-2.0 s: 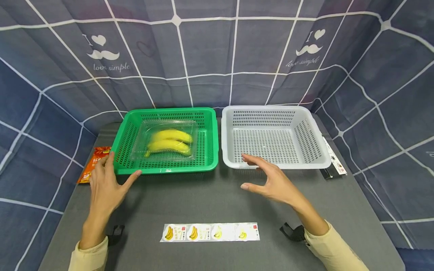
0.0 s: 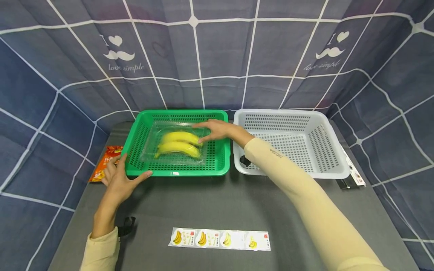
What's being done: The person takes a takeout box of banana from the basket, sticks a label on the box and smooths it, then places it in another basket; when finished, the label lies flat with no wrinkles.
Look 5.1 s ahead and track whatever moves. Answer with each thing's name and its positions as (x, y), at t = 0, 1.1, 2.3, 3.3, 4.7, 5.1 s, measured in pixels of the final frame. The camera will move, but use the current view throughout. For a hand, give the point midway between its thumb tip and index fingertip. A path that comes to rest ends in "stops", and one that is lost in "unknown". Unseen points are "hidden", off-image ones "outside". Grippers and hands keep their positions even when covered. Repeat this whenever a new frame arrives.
clear plastic box of bananas: (176, 142) (178, 145) (187, 131) (211, 149) (226, 195) (225, 212)
right hand: (192, 134) (192, 131) (206, 116) (238, 133) (257, 176) (253, 192)

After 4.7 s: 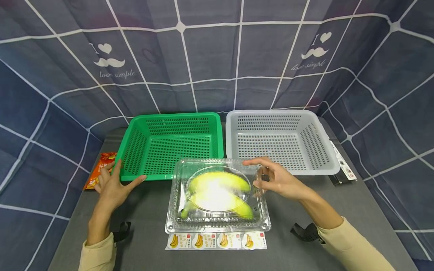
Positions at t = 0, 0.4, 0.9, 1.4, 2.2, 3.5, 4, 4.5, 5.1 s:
clear plastic box of bananas: (218, 195) (217, 212) (219, 213) (222, 205) stops
strip of banana labels: (216, 241) (216, 241) (216, 241) (216, 241) (216, 241) (216, 241) (216, 241) (217, 242) (207, 244)
left hand: (126, 167) (126, 167) (126, 167) (126, 167) (126, 168) (170, 226) (178, 244) (180, 250) (173, 253)
right hand: (248, 175) (245, 190) (245, 196) (244, 192) (244, 191) (247, 189) stops

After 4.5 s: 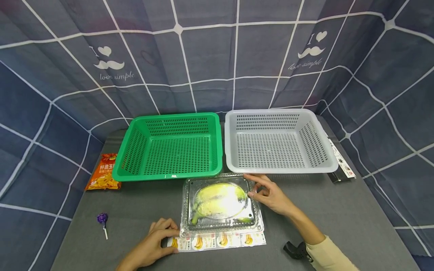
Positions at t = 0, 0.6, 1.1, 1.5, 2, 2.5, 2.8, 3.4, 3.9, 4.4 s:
strip of banana labels: (216, 241) (207, 243) (202, 247) (200, 251) (203, 237) (213, 218) (220, 198) (217, 185) (217, 179) (224, 169)
single banana sticker label: (229, 240) (220, 241) (215, 243) (214, 246) (215, 237) (221, 220) (224, 210) (230, 191) (233, 186) (231, 177)
left hand: (180, 249) (173, 251) (175, 258) (172, 262) (173, 241) (185, 215) (191, 195) (190, 180) (190, 171) (200, 162)
right hand: (246, 187) (246, 187) (246, 188) (247, 187) (252, 190) (242, 202) (237, 206) (235, 199) (234, 190) (235, 182)

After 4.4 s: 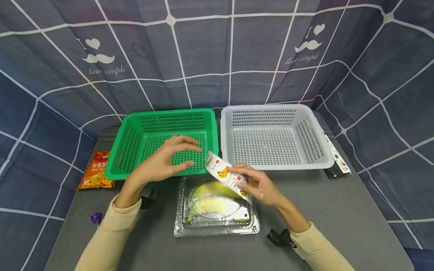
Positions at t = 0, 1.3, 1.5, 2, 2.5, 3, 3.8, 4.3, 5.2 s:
strip of banana labels: (220, 167) (223, 166) (223, 166) (223, 166) (223, 167) (230, 176) (228, 166) (229, 163) (229, 163)
single banana sticker label: (227, 175) (230, 173) (230, 172) (230, 172) (229, 173) (223, 170) (219, 197) (218, 206) (221, 207)
left hand: (195, 160) (215, 177) (215, 176) (216, 177) (214, 177) (207, 177) (203, 199) (207, 206) (212, 211)
right hand: (231, 181) (233, 173) (234, 173) (233, 172) (233, 171) (233, 171) (237, 173) (238, 170) (237, 174)

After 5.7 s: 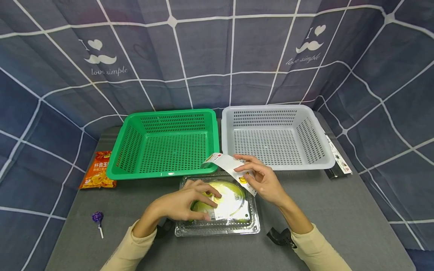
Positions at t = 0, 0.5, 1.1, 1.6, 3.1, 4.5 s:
strip of banana labels: (229, 164) (229, 164) (229, 165) (223, 176) (213, 197) (191, 251)
left hand: (213, 215) (214, 217) (210, 208) (203, 192) (194, 203) (171, 246)
right hand: (238, 175) (238, 174) (238, 176) (235, 186) (241, 202) (234, 197)

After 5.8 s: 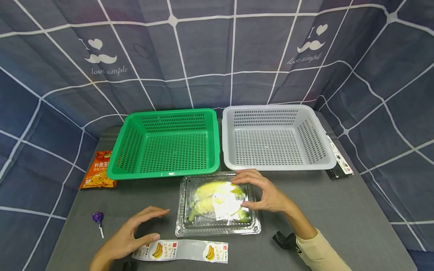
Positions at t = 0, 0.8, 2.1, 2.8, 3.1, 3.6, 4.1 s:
clear plastic box of bananas: (218, 203) (218, 203) (218, 203) (222, 211) (225, 217) (226, 211) (230, 176)
single banana sticker label: (221, 207) (221, 207) (223, 207) (228, 215) (231, 223) (230, 216) (235, 182)
left hand: (159, 226) (181, 197) (187, 196) (190, 197) (194, 202) (190, 193) (191, 165)
right hand: (236, 196) (241, 193) (309, 151) stops

